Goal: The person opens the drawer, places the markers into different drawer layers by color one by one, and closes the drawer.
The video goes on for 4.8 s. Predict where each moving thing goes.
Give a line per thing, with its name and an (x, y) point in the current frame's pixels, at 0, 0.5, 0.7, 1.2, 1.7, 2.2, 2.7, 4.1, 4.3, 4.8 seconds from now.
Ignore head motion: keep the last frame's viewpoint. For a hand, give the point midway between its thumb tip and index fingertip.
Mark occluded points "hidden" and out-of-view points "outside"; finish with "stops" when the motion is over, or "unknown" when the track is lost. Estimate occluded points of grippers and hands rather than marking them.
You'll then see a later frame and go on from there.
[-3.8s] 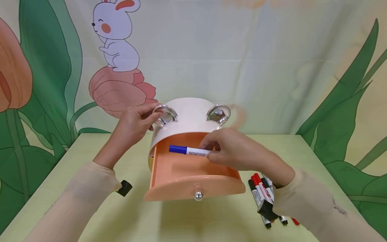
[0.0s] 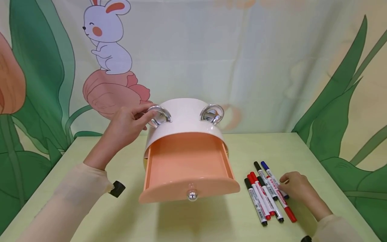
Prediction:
blue-capped white marker: (275, 179) (276, 179) (276, 179) (276, 179) (279, 178) (286, 157) (280, 147) (247, 146) (242, 145) (225, 147)

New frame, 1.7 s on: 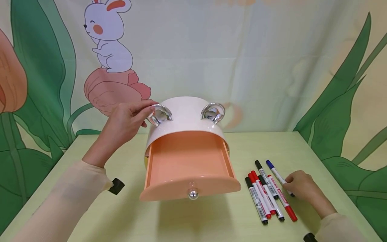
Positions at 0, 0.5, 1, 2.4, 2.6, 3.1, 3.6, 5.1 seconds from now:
blue-capped white marker: (280, 177) (288, 156) (281, 146) (248, 145) (244, 144) (226, 146) (209, 149) (191, 174)
right hand: (270, 178) (277, 161) (271, 152) (247, 152) (243, 152) (229, 151) (215, 152) (200, 153)

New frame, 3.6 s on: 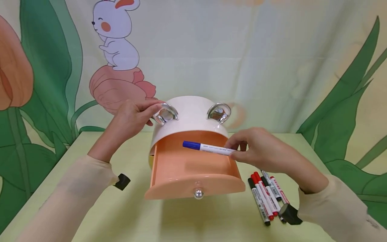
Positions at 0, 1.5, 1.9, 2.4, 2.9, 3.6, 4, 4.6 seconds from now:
blue-capped white marker: (215, 149) (196, 173) stops
right hand: (221, 153) (205, 153) (211, 153) (214, 170) (210, 182) (193, 190) (191, 190) (191, 174)

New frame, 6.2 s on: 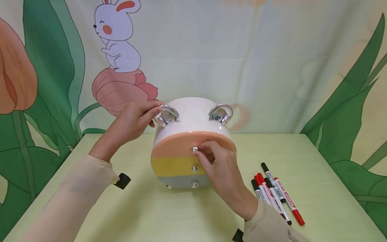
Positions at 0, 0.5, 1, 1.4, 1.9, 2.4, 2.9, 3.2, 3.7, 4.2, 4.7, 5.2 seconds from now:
yellow drawer with silver knob: (192, 167) (192, 167) (192, 167) (193, 166) (193, 167) (194, 169) (195, 176) (195, 178) (195, 182) (196, 188) (196, 190) (196, 192)
right hand: (191, 148) (193, 152) (193, 163) (190, 166) (191, 166) (192, 171) (194, 184) (193, 189) (192, 196) (194, 206) (193, 212) (193, 213)

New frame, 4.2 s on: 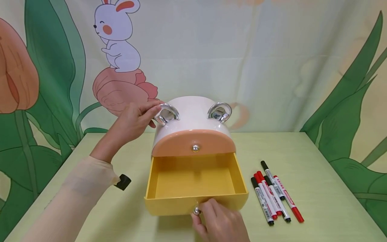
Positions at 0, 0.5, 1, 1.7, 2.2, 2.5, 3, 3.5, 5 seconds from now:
right hand: (194, 203) (192, 209) (193, 210) (192, 209) (208, 205) (224, 200) (251, 191) (274, 182) (277, 191)

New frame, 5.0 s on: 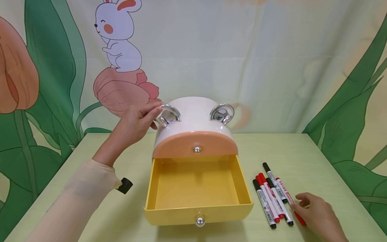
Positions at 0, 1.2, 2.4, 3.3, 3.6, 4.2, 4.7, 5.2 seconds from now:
red-capped white marker: (291, 201) (295, 200) (300, 187) (278, 176) (265, 174) (230, 170) (205, 175) (196, 188)
right hand: (279, 193) (281, 196) (284, 181) (265, 175) (254, 173) (228, 169) (209, 172) (202, 182)

